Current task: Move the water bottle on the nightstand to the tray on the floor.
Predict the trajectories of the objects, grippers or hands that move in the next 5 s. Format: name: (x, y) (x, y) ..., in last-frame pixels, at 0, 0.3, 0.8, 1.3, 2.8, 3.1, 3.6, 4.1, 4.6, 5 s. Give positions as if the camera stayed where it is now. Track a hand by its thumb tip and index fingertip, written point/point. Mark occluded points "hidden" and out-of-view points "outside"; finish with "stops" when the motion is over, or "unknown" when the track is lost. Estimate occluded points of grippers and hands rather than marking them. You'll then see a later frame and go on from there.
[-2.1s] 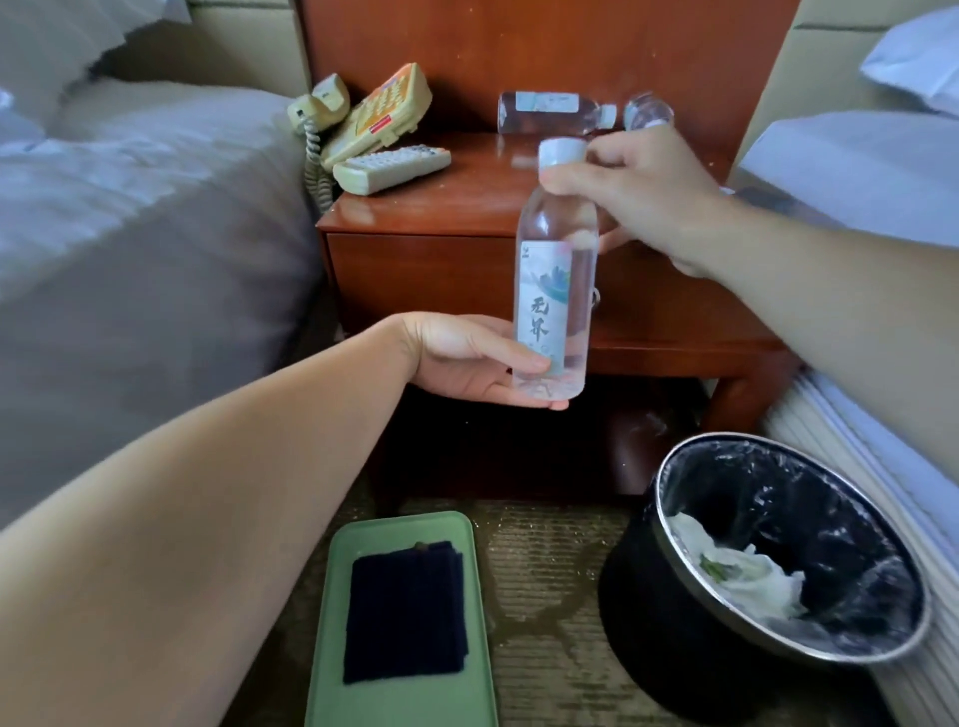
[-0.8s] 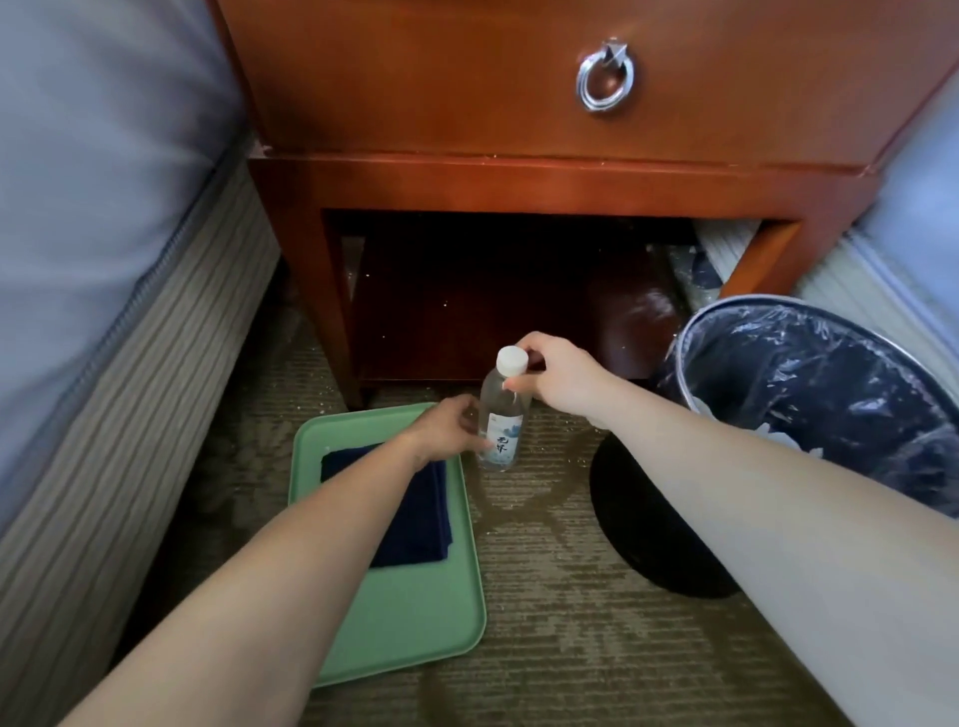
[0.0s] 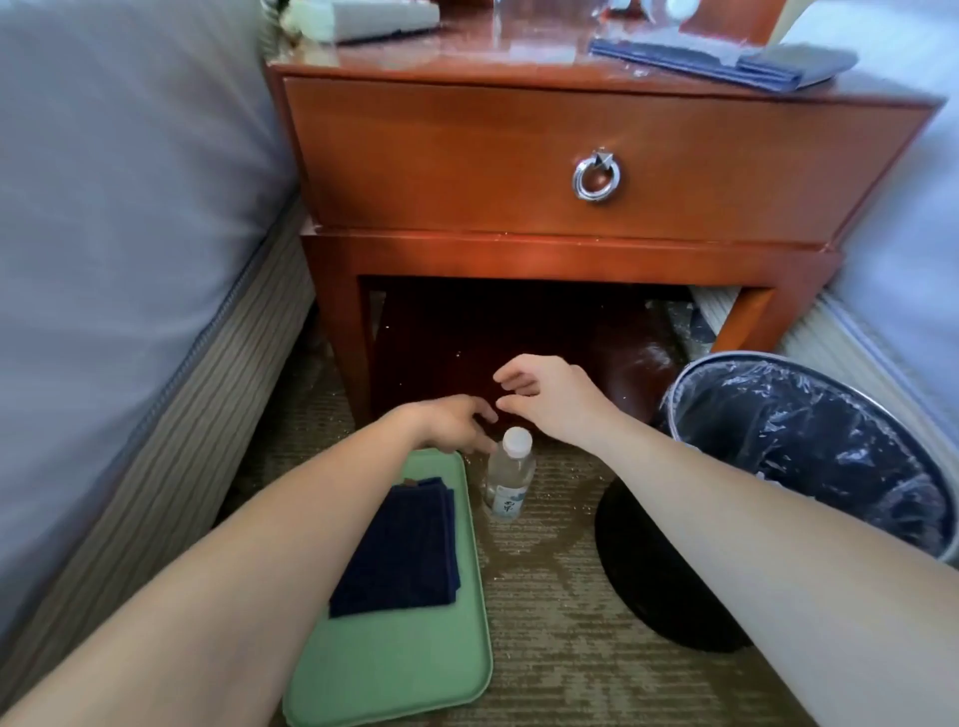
clear water bottle with white cap: (668, 9) (668, 9) outside outside outside outside (703, 200) (600, 445) (565, 471) (556, 480)
left hand: (501, 450)/(496, 422) (533, 334)/(528, 329) outside outside outside outside (660, 308)/(686, 272) (597, 462)/(600, 418) (565, 477)/(552, 425) (518, 465)/(517, 437)
right hand: (497, 401)/(491, 378) (526, 250)/(498, 258) outside outside outside outside (684, 56)/(692, 73) (586, 394)/(594, 389) (568, 437)/(563, 421) (558, 442)/(555, 426)

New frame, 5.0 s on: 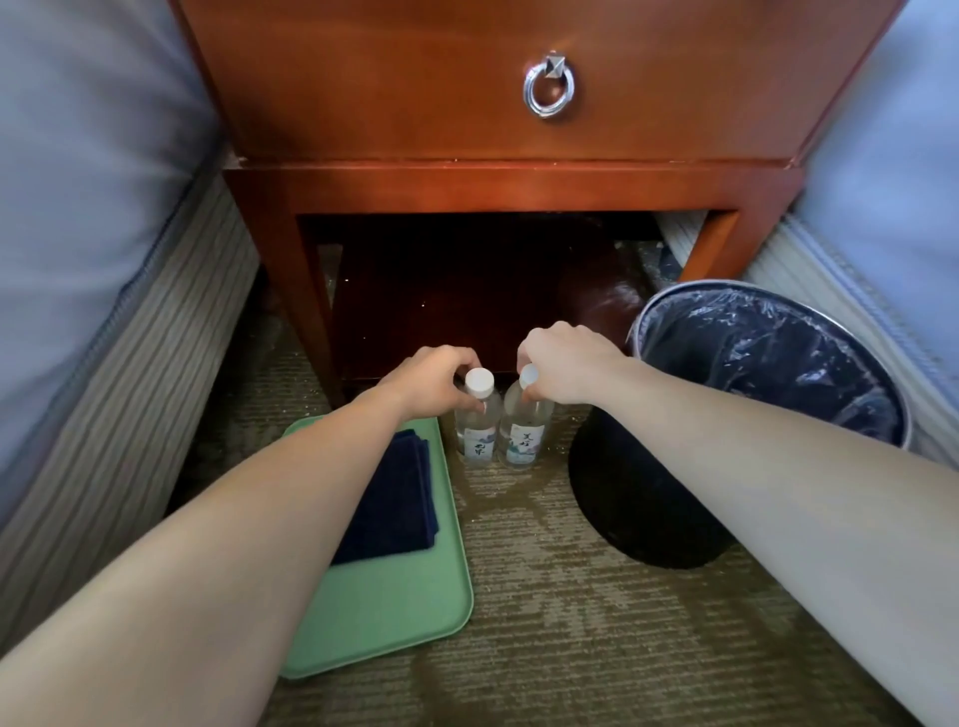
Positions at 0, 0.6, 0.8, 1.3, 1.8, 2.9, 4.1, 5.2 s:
clear water bottle with white cap: outside outside outside outside outside outside outside (551, 158)
left hand: (488, 410)/(485, 383) (485, 414)/(485, 383) (489, 417)/(487, 381) (492, 124)/(510, 137) outside outside outside (526, 286)/(542, 226)
right hand: (526, 384)/(523, 369) (528, 401)/(520, 380) (531, 393)/(516, 368) (487, 108)/(488, 102) outside outside outside outside

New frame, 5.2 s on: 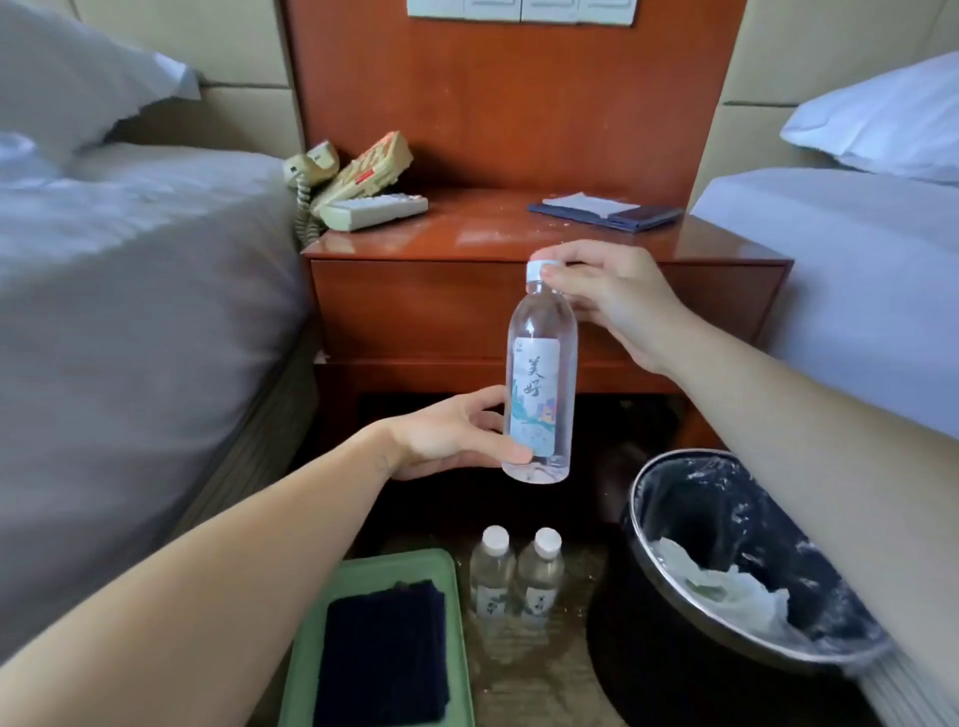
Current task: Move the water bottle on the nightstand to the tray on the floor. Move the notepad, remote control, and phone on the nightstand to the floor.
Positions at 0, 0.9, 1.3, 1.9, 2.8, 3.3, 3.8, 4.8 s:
clear water bottle with white cap: (539, 379) (520, 628) (518, 625) (517, 630) (524, 619) stops
dark blue notepad holder with white paper: (604, 211) (604, 211) (604, 211) (604, 211) (604, 211) (604, 211) (606, 198) (623, 210)
left hand: (528, 460)/(542, 410) (517, 689)/(512, 640) (518, 673)/(512, 633) (511, 669)/(505, 643) (513, 398)/(513, 400) (554, 167)/(538, 170) (572, 161)/(552, 173) (584, 184)/(603, 194)
right hand: (542, 274)/(532, 267) (520, 574)/(512, 550) (520, 592)/(512, 564) (516, 605)/(510, 580) (485, 327)/(476, 337) (691, 192)/(704, 200) (670, 190)/(672, 186) (690, 112)/(673, 142)

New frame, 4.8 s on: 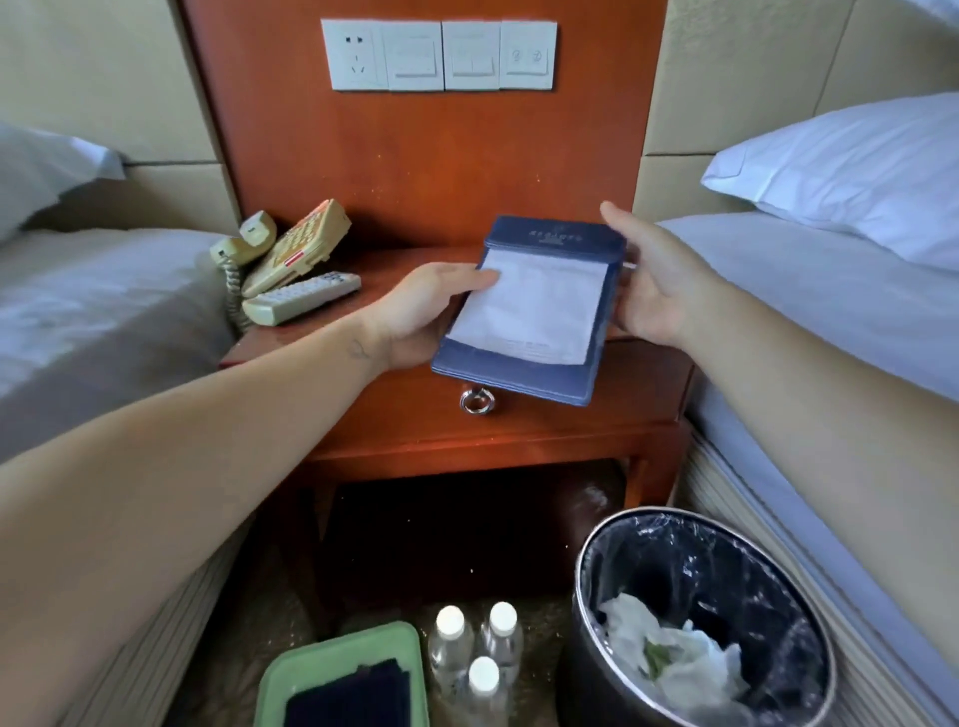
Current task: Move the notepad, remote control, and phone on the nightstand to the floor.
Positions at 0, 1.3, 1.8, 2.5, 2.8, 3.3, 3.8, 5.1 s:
dark blue notepad holder with white paper: (532, 309) outside outside outside outside outside stops
off-white remote control: (303, 297) hidden hidden hidden hidden hidden hidden (422, 338)
left hand: (495, 280)/(515, 288) outside outside outside outside (445, 719)/(461, 649) (336, 277)/(344, 255) (414, 329)/(438, 329)
right hand: (587, 211)/(577, 235) outside outside outside outside (479, 720)/(466, 664) (414, 316)/(397, 301) (454, 332)/(445, 326)

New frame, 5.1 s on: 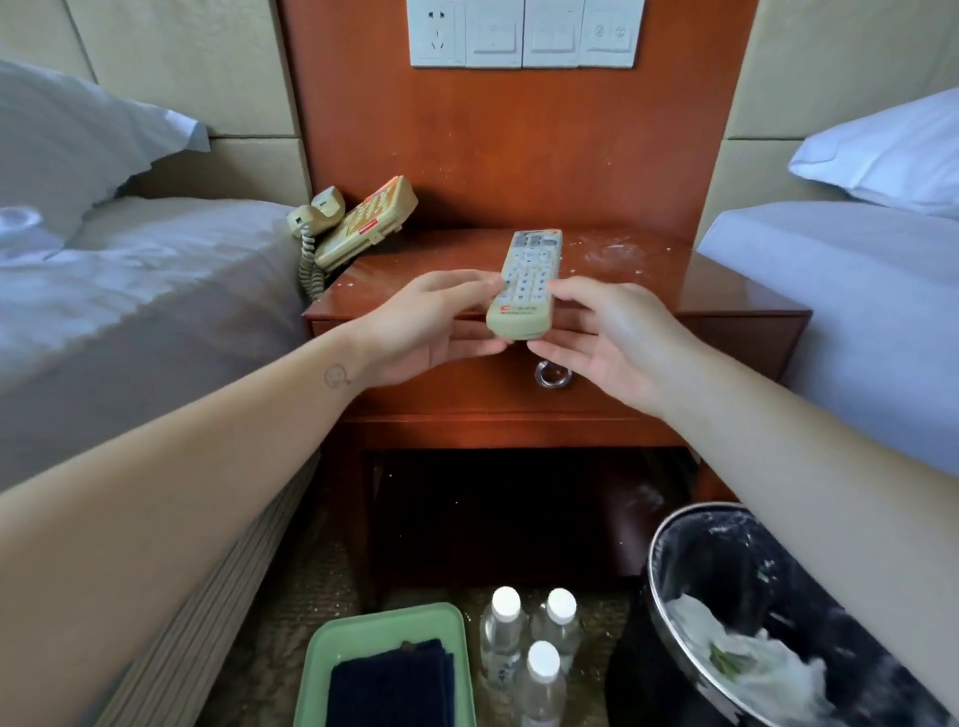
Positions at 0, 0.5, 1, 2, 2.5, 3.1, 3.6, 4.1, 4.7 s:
off-white remote control: (526, 282) (579, 501) outside outside outside stops
beige and orange corded telephone: (361, 222) (361, 222) (361, 222) (361, 222) (361, 222) (361, 222) (358, 217) (359, 219) (397, 199)
left hand: (503, 284)/(525, 288) (562, 551)/(580, 500) outside outside (519, 699)/(532, 673) (335, 213)/(327, 195) (319, 218)/(292, 197) (310, 176)/(302, 201) (351, 157)/(335, 182)
right hand: (548, 287)/(534, 284) (609, 526)/(574, 509) outside outside (578, 680)/(532, 649) (451, 246)/(436, 221) (399, 190)/(426, 194) (383, 205)/(390, 213) (419, 199)/(422, 205)

